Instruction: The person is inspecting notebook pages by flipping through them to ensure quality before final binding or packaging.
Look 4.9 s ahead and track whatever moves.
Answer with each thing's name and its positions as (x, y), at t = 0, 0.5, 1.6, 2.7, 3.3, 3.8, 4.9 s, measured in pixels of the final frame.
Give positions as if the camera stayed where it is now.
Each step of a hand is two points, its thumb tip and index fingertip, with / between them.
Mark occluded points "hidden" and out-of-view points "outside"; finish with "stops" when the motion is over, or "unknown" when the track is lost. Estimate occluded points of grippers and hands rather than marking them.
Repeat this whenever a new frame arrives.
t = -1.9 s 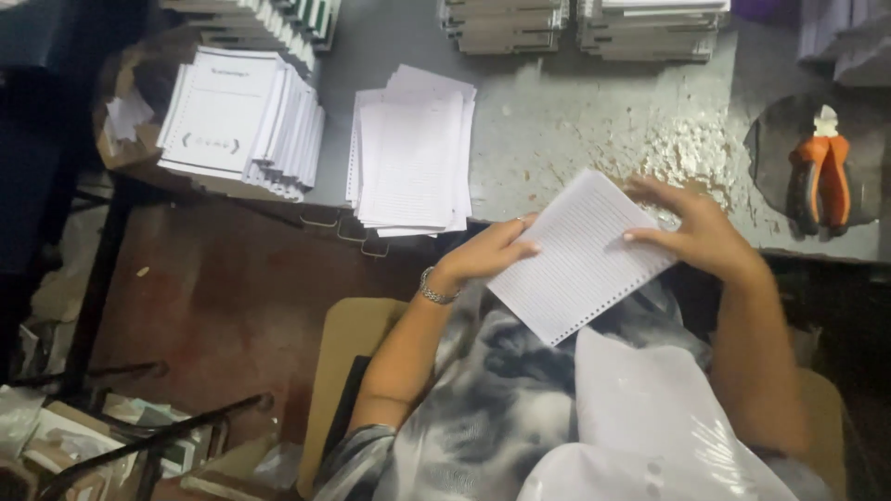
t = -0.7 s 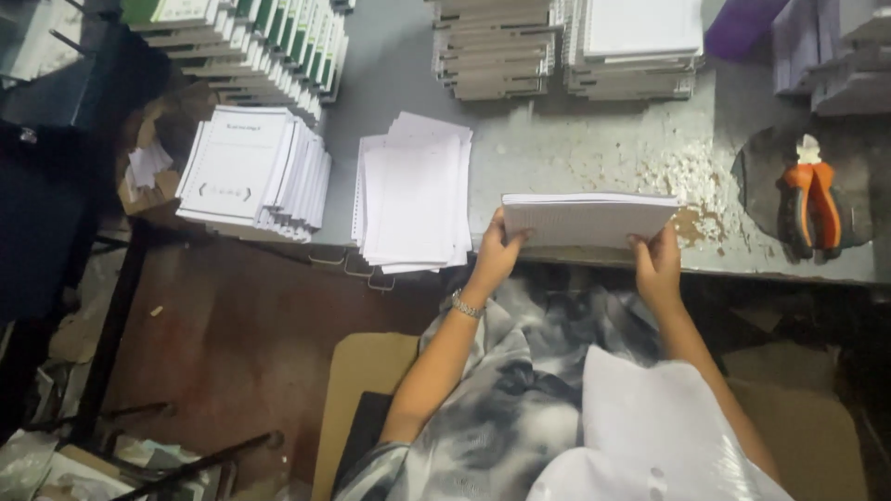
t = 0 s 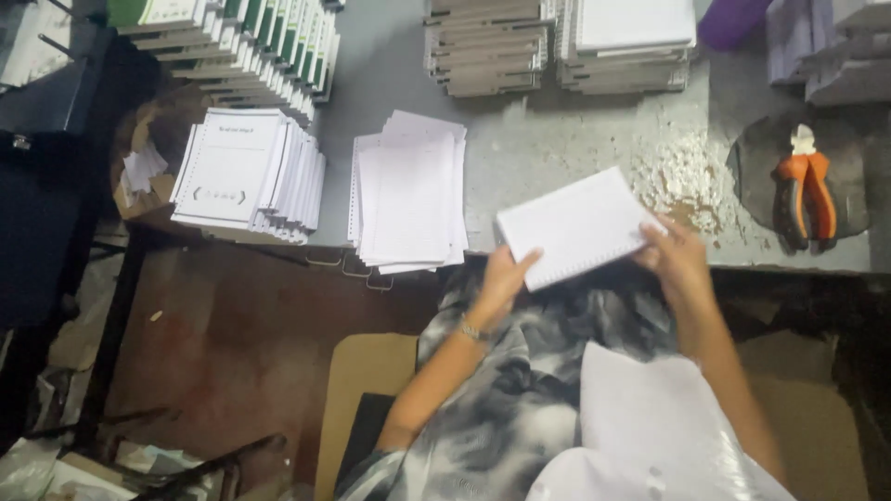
stack of punched notebook pages with printed title page: (579, 228) (598, 254) (583, 276) (590, 206) (576, 187) (590, 203) (592, 200)
left hand: (543, 250)/(529, 245) (461, 251)/(524, 255) (545, 275)/(537, 256) (583, 180)/(579, 159) (581, 181)/(591, 173) (596, 198)/(599, 189) (597, 194)/(596, 181)
right hand: (637, 226)/(651, 217) (614, 264)/(630, 238) (616, 267)/(623, 256) (624, 214)/(640, 194) (595, 193)/(633, 161) (613, 226)/(660, 231) (611, 216)/(660, 225)

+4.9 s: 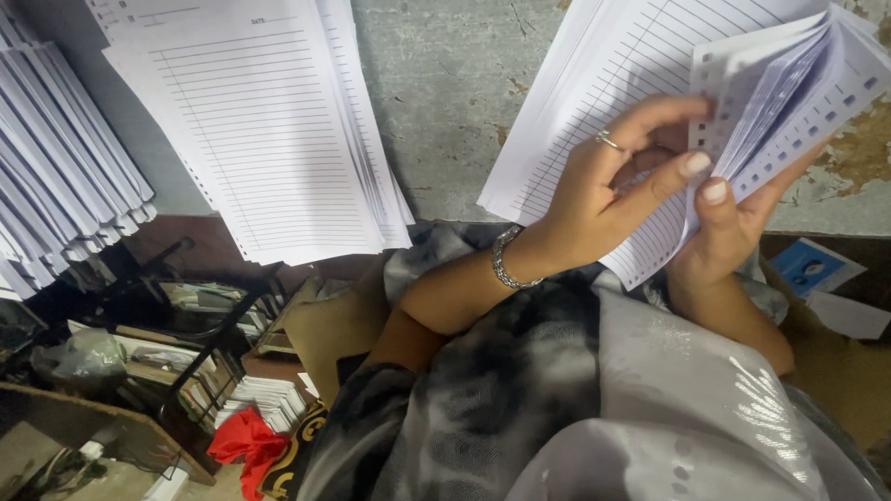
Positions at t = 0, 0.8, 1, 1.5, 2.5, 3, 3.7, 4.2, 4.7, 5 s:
stack of punched notebook pages with printed title page: (675, 111) (676, 113) (675, 114) (671, 116) (668, 119) (699, 120) (641, 128) (623, 191) (624, 239) (586, 275)
thin bunch of lined punched sheets: hidden hidden hidden hidden hidden (670, 117) (286, 92) (253, 180) stops
left hand: (696, 163)/(704, 106) (703, 168)/(711, 116) (694, 162)/(705, 107) (702, 173)/(714, 130) (703, 178)/(712, 139) (663, 164)/(645, 158) (169, 134)/(165, 117) (422, 264)/(433, 253) (521, 247)/(495, 196) (507, 285)/(467, 220)
right hand: (713, 182)/(818, 116) (710, 179)/(821, 116) (711, 182)/(823, 116) (708, 180)/(820, 116) (702, 182)/(822, 128) (747, 169)/(826, 97) (704, 126)/(881, 42) (684, 201)/(836, 128) (796, 308)/(853, 246) (696, 295)/(724, 238)

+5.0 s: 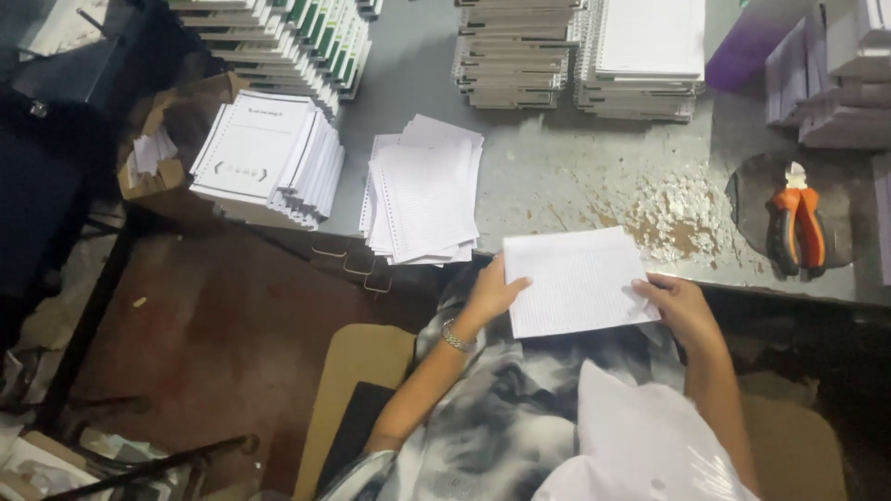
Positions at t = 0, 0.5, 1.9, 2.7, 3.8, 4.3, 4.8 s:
stack of punched notebook pages with printed title page: (576, 283) (600, 217) (606, 231) (596, 221) (597, 219) (598, 229) (602, 226)
left hand: (534, 273)/(513, 250) (542, 216)/(528, 193) (532, 246)/(534, 216) (572, 262)/(578, 226) (535, 222)/(527, 208) (532, 231)/(518, 193) (531, 227)/(530, 211)
right hand: (634, 283)/(642, 270) (659, 239)/(666, 219) (647, 258)/(655, 231) (596, 239)/(600, 224) (652, 240)/(661, 219) (641, 245)/(650, 227) (641, 244)/(646, 240)

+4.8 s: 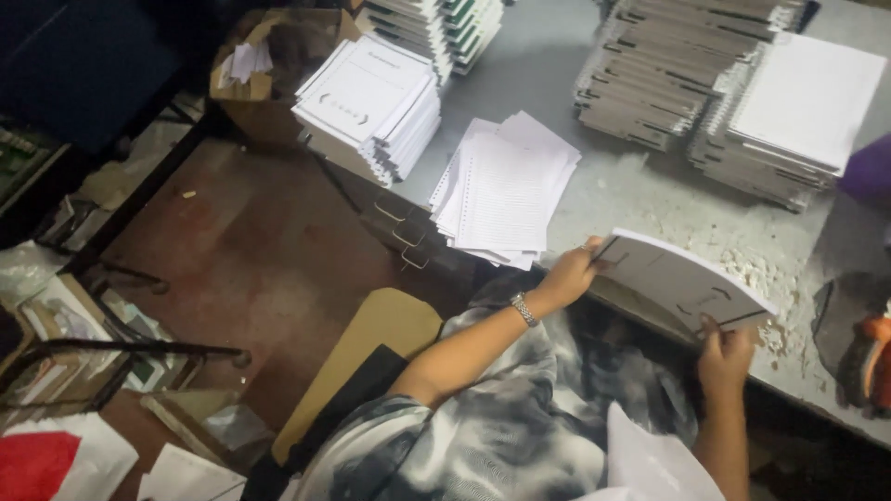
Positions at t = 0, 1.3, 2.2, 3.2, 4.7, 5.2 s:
stack of punched notebook pages with printed title page: (682, 285) (380, 78) (354, 81) (359, 91) stops
stack of lined punched notebook pages: hidden hidden hidden hidden outside (661, 278)
left hand: (605, 261)/(609, 245) (330, 146)/(324, 141) (332, 144)/(328, 138) (345, 133)/(351, 132) (628, 249)/(633, 227) (637, 269)/(628, 256)
right hand: (706, 316)/(712, 314) (402, 106)/(406, 92) (382, 99)/(401, 91) (656, 229)/(658, 220) outside (724, 286)/(734, 258)

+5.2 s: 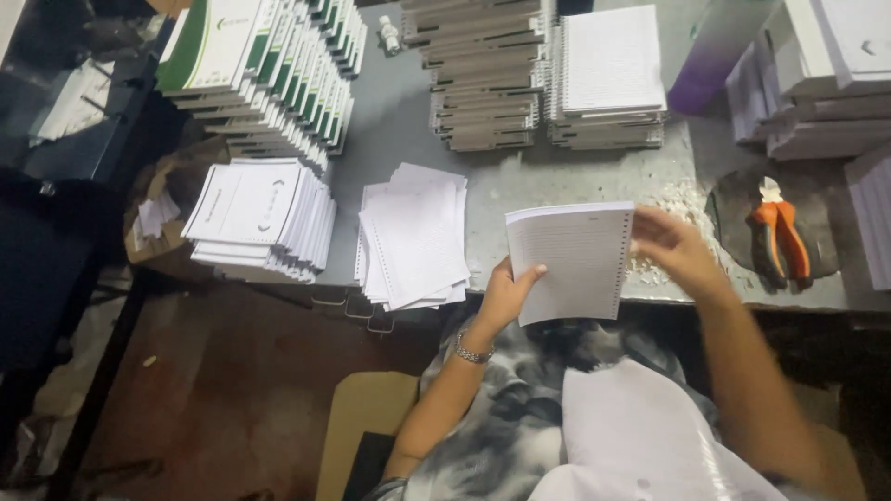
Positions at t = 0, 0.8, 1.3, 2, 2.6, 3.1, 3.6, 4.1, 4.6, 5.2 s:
stack of lined punched notebook pages: (571, 262) (578, 246) (579, 283) (579, 275) (572, 260) (564, 249) (571, 244) (574, 248) stops
left hand: (547, 263)/(539, 252) (546, 254)/(542, 257) (553, 282)/(544, 287) (556, 274)/(536, 268) (565, 235)/(574, 223) (559, 225)/(574, 220) (582, 244)/(586, 232) (581, 245)/(575, 224) (587, 250)/(588, 240) (586, 246)/(588, 234)
right hand: (621, 248)/(619, 220) (597, 252)/(609, 250) (610, 274)/(614, 267) (606, 269)/(618, 264) (622, 243)/(614, 226) (577, 258)/(608, 222) (590, 270)/(619, 241) (591, 263)/(637, 274) (598, 276)/(644, 287) (601, 281)/(631, 265)

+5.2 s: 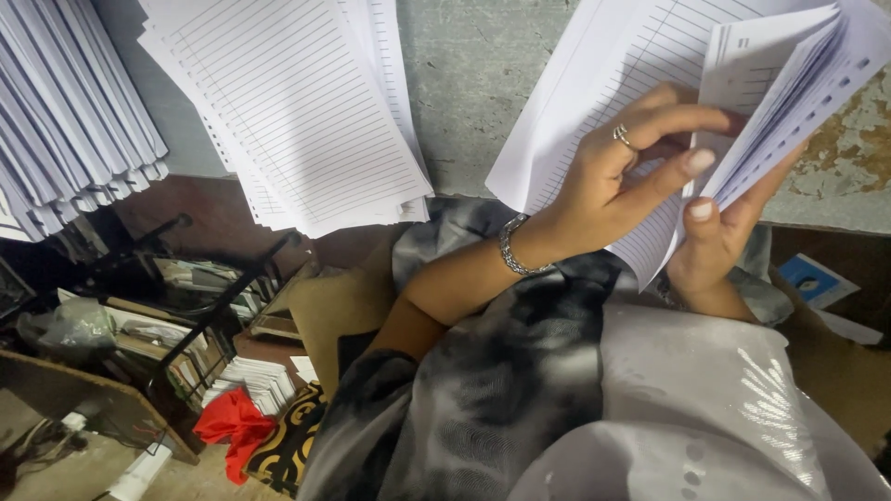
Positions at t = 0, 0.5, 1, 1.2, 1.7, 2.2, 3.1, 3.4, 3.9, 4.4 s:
stack of lined punched notebook pages: (675, 118) (675, 119) (677, 120) (677, 120) (677, 120) (678, 120) (696, 138) (656, 119) (666, 210) (638, 303)
left hand: (703, 162)/(723, 120) (704, 162)/(715, 104) (709, 170)/(718, 127) (709, 171)/(719, 127) (710, 172)/(721, 129) (693, 155)/(712, 112) (666, 159)/(651, 149) (657, 145)/(629, 115) (569, 227)/(585, 204) (512, 452)/(402, 393)
right hand: (702, 199)/(797, 127) (702, 201)/(795, 127) (697, 200)/(797, 133) (699, 200)/(799, 133) (704, 200)/(797, 133) (698, 200)/(803, 127) (728, 198)/(788, 112) (701, 151)/(846, 92) (689, 183)/outside (686, 194)/(883, 146)

